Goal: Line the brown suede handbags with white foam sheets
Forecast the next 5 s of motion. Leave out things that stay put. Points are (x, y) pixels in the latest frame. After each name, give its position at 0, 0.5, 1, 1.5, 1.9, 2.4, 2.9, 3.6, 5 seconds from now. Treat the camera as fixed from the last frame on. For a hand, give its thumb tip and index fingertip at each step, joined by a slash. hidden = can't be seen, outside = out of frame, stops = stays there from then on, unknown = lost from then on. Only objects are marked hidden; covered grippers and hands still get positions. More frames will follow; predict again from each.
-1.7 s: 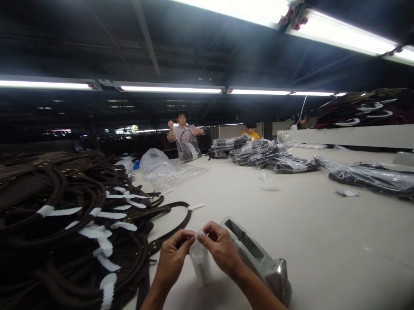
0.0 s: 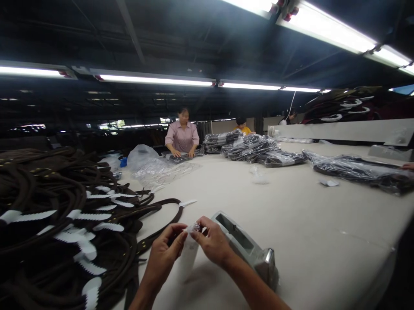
plastic-wrapped stack of tape rolls: (188, 255) (187, 256) (196, 256) (198, 258) (186, 262) (188, 261) (184, 256) (195, 241) (181, 240)
left hand: (188, 232)/(186, 232) (185, 231)/(183, 237) (187, 234)/(184, 238) (183, 232)/(180, 242) (180, 229)/(179, 234) (186, 231)/(184, 238) (181, 230)/(182, 230) (203, 259)/(201, 243) (178, 253)/(184, 232)
right hand: (192, 232)/(193, 234) (189, 235)/(192, 238) (192, 228)/(196, 235) (195, 225)/(197, 233) (184, 238)/(188, 238) (188, 232)/(194, 234) (186, 234)/(185, 234) (204, 212)/(203, 212) (199, 229)/(194, 232)

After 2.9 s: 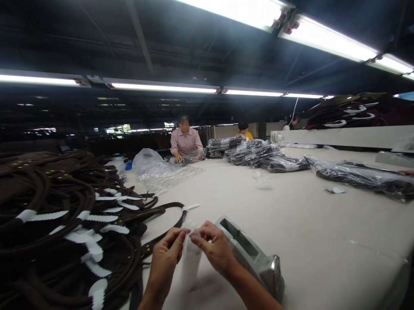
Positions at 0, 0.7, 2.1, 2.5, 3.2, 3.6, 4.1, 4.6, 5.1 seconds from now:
plastic-wrapped stack of tape rolls: (190, 260) (200, 245) (186, 244) (176, 245) (174, 244) (177, 244) (186, 246) (185, 246) (185, 250)
left hand: (187, 233)/(188, 234) (208, 264)/(206, 248) (183, 257)/(188, 236) (181, 256)/(182, 244) (173, 257)/(178, 237) (165, 255)/(174, 230) (174, 254)/(186, 232) (176, 252)/(183, 233) (175, 259)/(185, 237)
right hand: (192, 237)/(191, 238) (210, 216)/(208, 216) (204, 233)/(200, 236) (205, 246)/(200, 253) (197, 252)/(193, 247) (194, 250)/(189, 248) (193, 259)/(194, 261) (188, 258)/(191, 250) (187, 269)/(195, 257)

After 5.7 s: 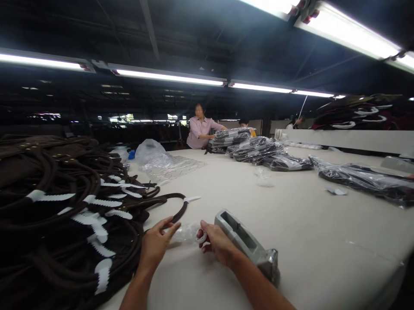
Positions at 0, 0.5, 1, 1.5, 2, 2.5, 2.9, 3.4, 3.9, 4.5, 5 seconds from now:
plastic-wrapped stack of tape rolls: (179, 234) (164, 232) stops
small clear tape roll: (202, 239) (194, 229) (197, 221) (201, 217) (199, 220) (198, 223) (199, 222) (198, 225) (193, 223) stops
black tape dispenser spool: hidden (180, 227) (192, 223) (194, 219) (196, 221) (196, 223) (198, 222) (201, 225) (192, 225) stops
left hand: (181, 226)/(175, 220) (178, 222)/(178, 214) (195, 224)/(194, 211) (194, 224)/(191, 207) (193, 224)/(191, 217) (195, 229)/(191, 220) (196, 228)/(192, 219) (198, 230)/(196, 222) (192, 223)/(192, 215) (191, 225)/(192, 216) (193, 227)/(193, 218)
right hand: (201, 219)/(200, 236) (200, 223)/(198, 227) (203, 220)/(201, 223) (203, 224)/(198, 211) (195, 232)/(200, 213) (197, 233)/(198, 219) (199, 233)/(198, 217) (191, 240)/(199, 222) (193, 240)/(195, 212) (200, 223)/(198, 225) (203, 232)/(203, 226)

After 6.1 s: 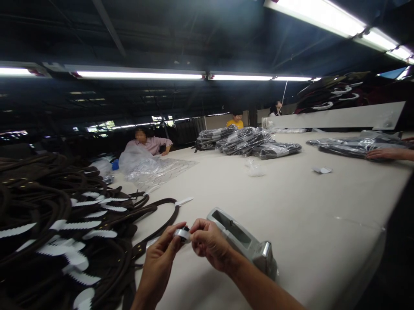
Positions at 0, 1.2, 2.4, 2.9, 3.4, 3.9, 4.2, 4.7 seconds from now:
small clear tape roll: (182, 234) (182, 235) (175, 238) (174, 242) (177, 248) (178, 247) (178, 246) (180, 234)
black tape dispenser spool: (182, 236) (183, 237) (173, 237) (172, 240) (177, 246) (177, 245) (177, 244) (180, 236)
left hand: (181, 236)/(183, 225) (182, 235)/(183, 226) (176, 230)/(182, 228) (174, 231)/(177, 246) (182, 236)/(181, 251) (182, 233)/(183, 243) (182, 235)/(182, 245) (177, 232)/(180, 224)
right hand: (193, 240)/(194, 233) (193, 241)/(195, 235) (181, 245)/(179, 229) (177, 251)/(175, 235) (182, 256)/(185, 240) (181, 257)/(186, 240) (181, 250)/(186, 237) (187, 232)/(188, 226)

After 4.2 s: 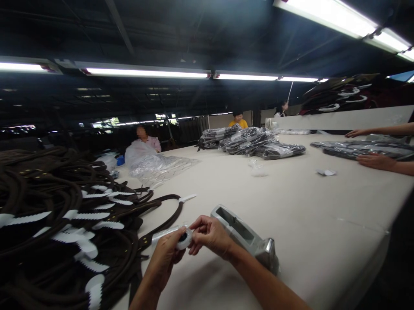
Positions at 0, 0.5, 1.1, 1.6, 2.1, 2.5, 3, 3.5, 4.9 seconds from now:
small clear tape roll: (184, 239) (187, 227) (190, 224) (190, 227) (188, 226) (188, 228) (188, 229) (188, 225) (188, 224)
black tape dispenser spool: (183, 237) (187, 229) (190, 220) (190, 223) (188, 222) (187, 225) (188, 226) (186, 223) (188, 227)
left hand: (188, 228)/(188, 238) (183, 225)/(186, 218) (187, 225)/(185, 214) (187, 229)/(185, 219) (182, 226)/(183, 216) (181, 227)/(184, 218) (183, 228)/(186, 219) (183, 228)/(182, 216) (190, 229)/(187, 220)
right hand: (188, 242)/(192, 231) (194, 225)/(194, 220) (192, 231)/(190, 216) (196, 236)/(192, 221) (192, 231)/(191, 218) (194, 235)/(197, 225) (194, 236)/(198, 229) (194, 232)/(196, 220) (196, 226)/(194, 222)

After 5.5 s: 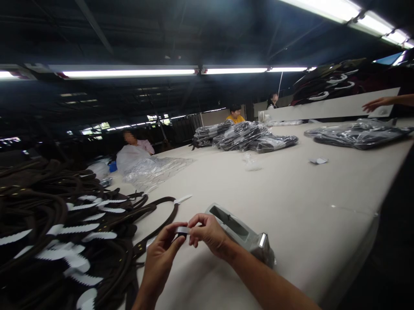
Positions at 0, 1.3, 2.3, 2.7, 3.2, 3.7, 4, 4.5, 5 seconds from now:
small clear tape roll: (182, 231) (182, 232) (184, 232) (179, 233) (179, 233) (179, 233) (178, 237) (177, 242) (177, 242)
black tape dispenser spool: (182, 234) (181, 236) (183, 236) (177, 235) (178, 236) (177, 236) (176, 239) (176, 243) (177, 243)
left hand: (184, 235)/(182, 225) (184, 236)/(183, 226) (184, 236)/(183, 226) (175, 234)/(178, 222) (177, 234)/(178, 222) (177, 235)/(179, 223) (176, 234)/(180, 224) (178, 234)/(181, 228) (179, 236)/(182, 228)
right hand: (186, 233)/(190, 228) (189, 236)/(190, 230) (190, 233)/(191, 230) (184, 236)/(187, 231) (183, 236)/(187, 232) (182, 236)/(188, 233) (181, 240)/(185, 235) (184, 239)/(183, 246) (186, 239)/(184, 245)

